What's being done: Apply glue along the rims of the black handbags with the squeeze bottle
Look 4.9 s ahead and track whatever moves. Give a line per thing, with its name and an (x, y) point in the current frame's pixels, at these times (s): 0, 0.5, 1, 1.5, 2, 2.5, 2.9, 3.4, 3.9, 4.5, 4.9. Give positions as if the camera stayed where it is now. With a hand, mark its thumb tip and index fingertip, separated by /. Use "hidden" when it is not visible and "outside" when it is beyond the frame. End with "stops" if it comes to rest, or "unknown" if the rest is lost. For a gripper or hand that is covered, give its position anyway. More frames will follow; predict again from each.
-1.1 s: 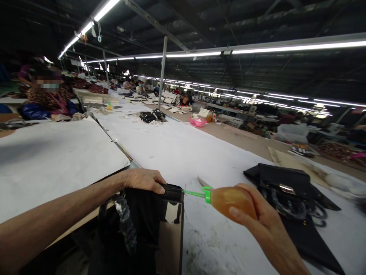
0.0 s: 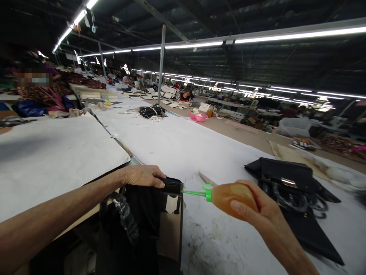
black handbag: (143, 225) (154, 217) (162, 211) (161, 211) (161, 211) (161, 210) (161, 210) (161, 211) (159, 212) (176, 173) (187, 187)
glue squeeze bottle with green nozzle: (232, 199) (225, 195) (222, 190) (220, 192) (220, 201) (219, 210) (218, 218) (217, 227) (216, 237) (246, 215) (241, 207)
left hand: (162, 187)/(161, 191) (171, 181)/(170, 185) (175, 181)/(173, 184) (175, 181)/(174, 184) (175, 180)/(177, 183) (174, 180)/(175, 183) (175, 180)/(175, 184) (174, 180)/(173, 184) (174, 182)/(173, 186) (190, 151)/(187, 153) (198, 172)/(196, 169)
right hand: (231, 199)/(231, 190) (225, 195)/(227, 190) (220, 191)/(224, 186) (220, 193)/(223, 188) (219, 203)/(222, 195) (216, 212)/(221, 202) (215, 220)/(219, 212) (213, 232)/(217, 219) (213, 242)/(216, 227) (250, 211)/(240, 208) (244, 203)/(241, 204)

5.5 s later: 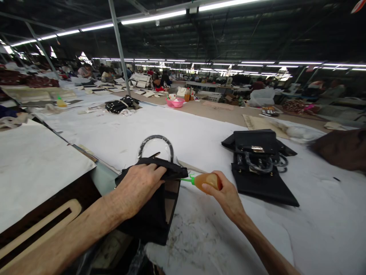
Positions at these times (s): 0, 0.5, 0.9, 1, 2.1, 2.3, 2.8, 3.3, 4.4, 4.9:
black handbag: (153, 200) (149, 212) (149, 215) (149, 216) (148, 220) stops
glue squeeze bottle with green nozzle: (206, 182) (206, 185) (206, 193) (206, 193) (206, 198) (206, 202) (205, 203) (206, 202) (208, 221) (209, 236)
left hand: (159, 179)/(160, 177) (156, 191)/(158, 188) (155, 192)/(158, 191) (155, 193)/(158, 192) (155, 200)/(157, 201) stops
right hand: (205, 183)/(210, 177) (203, 187)/(208, 182) (204, 194)/(208, 189) (204, 194)/(208, 190) (205, 197)/(208, 195) (205, 200)/(208, 199) (205, 202)/(208, 202) (205, 200)/(207, 198) (207, 220)/(209, 216) (208, 236)/(210, 232)

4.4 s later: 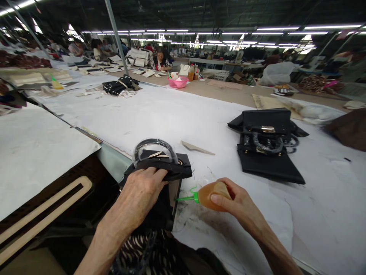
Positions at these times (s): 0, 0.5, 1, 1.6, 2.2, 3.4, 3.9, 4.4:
black handbag: (154, 196) (155, 194) (155, 193) (155, 192) (155, 191) (155, 191) (153, 187) (152, 185)
glue squeeze bottle with green nozzle: (213, 196) (214, 209) (219, 219) (223, 219) (221, 226) (222, 231) (223, 227) (295, 190)
left hand: (162, 180)/(164, 180) (162, 179)/(163, 180) (163, 176)/(164, 175) (164, 176)/(164, 175) (164, 175)/(163, 176) (165, 174)/(165, 173) (165, 166)/(164, 165) (161, 163)/(162, 161)
right hand: (213, 195)/(215, 192) (214, 209)/(216, 205) (219, 218)/(218, 214) (222, 211)/(221, 214) (219, 216)/(218, 219) (221, 231)/(222, 219) (224, 218)/(216, 221) (284, 192)/(267, 180)

